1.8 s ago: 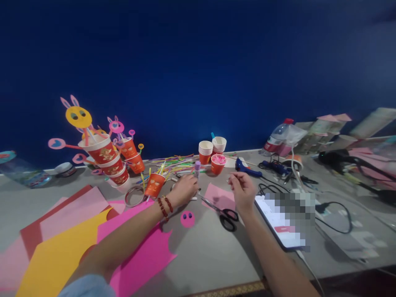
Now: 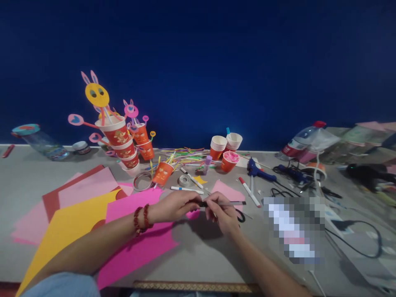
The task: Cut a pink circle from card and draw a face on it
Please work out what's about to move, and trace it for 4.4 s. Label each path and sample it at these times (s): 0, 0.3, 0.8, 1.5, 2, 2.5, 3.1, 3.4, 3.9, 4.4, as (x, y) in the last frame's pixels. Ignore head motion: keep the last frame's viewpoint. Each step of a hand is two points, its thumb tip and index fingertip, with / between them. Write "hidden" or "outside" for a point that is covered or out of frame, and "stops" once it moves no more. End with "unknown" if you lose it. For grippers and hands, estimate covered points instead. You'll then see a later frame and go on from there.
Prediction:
thin black pen: (224, 204) (244, 196) (214, 199) (209, 206) stops
black pen cap: (202, 204) (175, 223) (177, 208) (178, 193) stops
left hand: (201, 205)/(201, 209) (178, 214)/(174, 223) (180, 201)/(184, 199) (185, 228)/(190, 219) stops
right hand: (207, 201)/(205, 207) (234, 191)/(232, 200) (201, 204)/(203, 205) (198, 208)/(199, 212) stops

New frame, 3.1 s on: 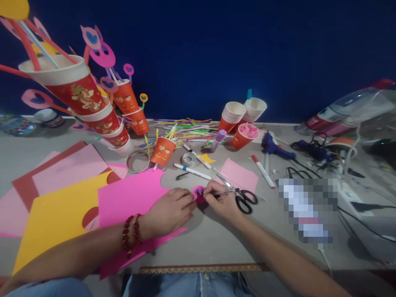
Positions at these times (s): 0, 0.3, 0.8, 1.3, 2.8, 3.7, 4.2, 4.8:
thin black pen: (220, 193) (220, 192) (220, 193) (221, 192) (223, 192) (243, 192) (245, 187) (250, 188)
right hand: (206, 194)/(208, 200) (207, 193)/(209, 198) (207, 193)/(209, 200) (207, 194)/(210, 200) (208, 192)/(211, 199) (224, 179)/(220, 175) stops

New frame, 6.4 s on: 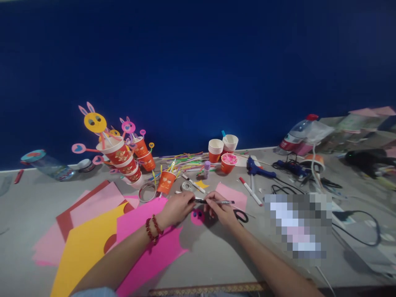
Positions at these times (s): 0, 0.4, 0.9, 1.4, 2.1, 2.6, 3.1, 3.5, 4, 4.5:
thin black pen: (217, 202) (222, 203) (214, 188) (208, 183) stops
black pen cap: (198, 200) (204, 202) (203, 187) hidden hidden hidden hidden hidden hidden hidden
white marker with red ends: (251, 191) (251, 191) (249, 191) (248, 192) (212, 207) (257, 204) (216, 218) stops
red marker cap: (242, 180) (242, 180) (241, 181) (240, 182) (196, 208) (175, 223) (191, 242) stops
left hand: (194, 203)/(194, 203) (198, 202)/(201, 204) (195, 190)/(201, 188) (192, 185)/(197, 183) (199, 210)/(194, 211) (178, 222)/(177, 235) (193, 242)/(193, 237) stops
right hand: (206, 199)/(206, 203) (209, 198)/(209, 202) (227, 190)/(226, 184) (249, 191)/(250, 193) (206, 207)/(205, 207) (235, 197)/(243, 210) (206, 215)/(209, 220) stops

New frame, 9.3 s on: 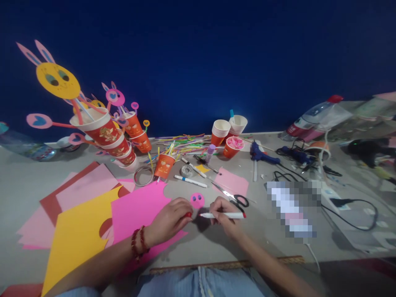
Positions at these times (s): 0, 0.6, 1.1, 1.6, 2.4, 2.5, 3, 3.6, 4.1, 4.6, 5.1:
pink card circle with a face: (197, 200) (197, 200) (197, 200) (197, 200) (197, 202) (198, 202) (184, 195) (182, 193) stops
white marker with red ends: (223, 215) (218, 233) (232, 249) (226, 205) (224, 178) (224, 178) (224, 178) (232, 172) (245, 171) (248, 175) (248, 175)
red marker cap: (189, 215) (195, 233) (199, 215) (203, 196) (227, 169) (227, 169) (227, 169) (228, 164) (234, 164) stops
small light pink paper square: (231, 183) (231, 183) (231, 183) (231, 183) (231, 183) (231, 183) (231, 183) (231, 183) (231, 183) (233, 185) (251, 173)
left hand: (192, 218)/(194, 217) (201, 237)/(195, 236) (211, 252)/(201, 247) (198, 208)/(191, 201) (198, 209)/(196, 198) (198, 209)/(197, 198) (183, 201)/(185, 191) (178, 206)/(183, 202) (189, 227)/(196, 221) (189, 229)/(196, 223) (179, 202)/(185, 193)
right hand: (212, 210)/(214, 217) (202, 227)/(204, 232) (218, 241)/(206, 254) (218, 200)/(210, 206) (213, 199)/(207, 198) (210, 199)/(205, 198) (228, 188)/(224, 188) (233, 178)/(232, 172) (242, 178)/(237, 175) (245, 181)/(241, 180) (262, 179)/(264, 179)

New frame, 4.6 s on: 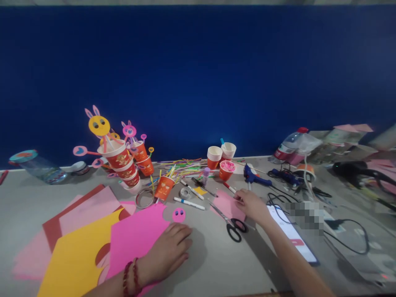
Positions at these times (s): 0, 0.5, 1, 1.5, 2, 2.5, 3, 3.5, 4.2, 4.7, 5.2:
thin black pen: (205, 189) (205, 189) (205, 189) (205, 189) (205, 189) (205, 189) (203, 189) (205, 218) (222, 236) (221, 243) (219, 237)
black pen cap: hidden hidden hidden hidden hidden hidden hidden (191, 215) (199, 235) (197, 233) (195, 231)
small light pink paper square: (228, 205) (237, 191) (200, 222) (205, 240) (207, 235) stops
left hand: (186, 253)/(193, 246) (177, 222)/(182, 213) (190, 229)/(187, 229) (187, 232)/(191, 229) (188, 231)/(191, 226) (187, 252)/(195, 243) (183, 242)/(192, 234) (188, 216)/(192, 212) (196, 233)/(192, 240) (199, 231)/(201, 245) (204, 235)/(207, 230)
right hand: (239, 202)/(236, 202) (249, 197)/(253, 198) (210, 229)/(209, 223) (231, 227)/(228, 222) (234, 223)/(231, 220) (232, 201)/(230, 201) (210, 193)/(212, 195) (213, 219)/(214, 222) (210, 226)/(206, 234) (202, 239)/(196, 232) (202, 236)/(199, 229)

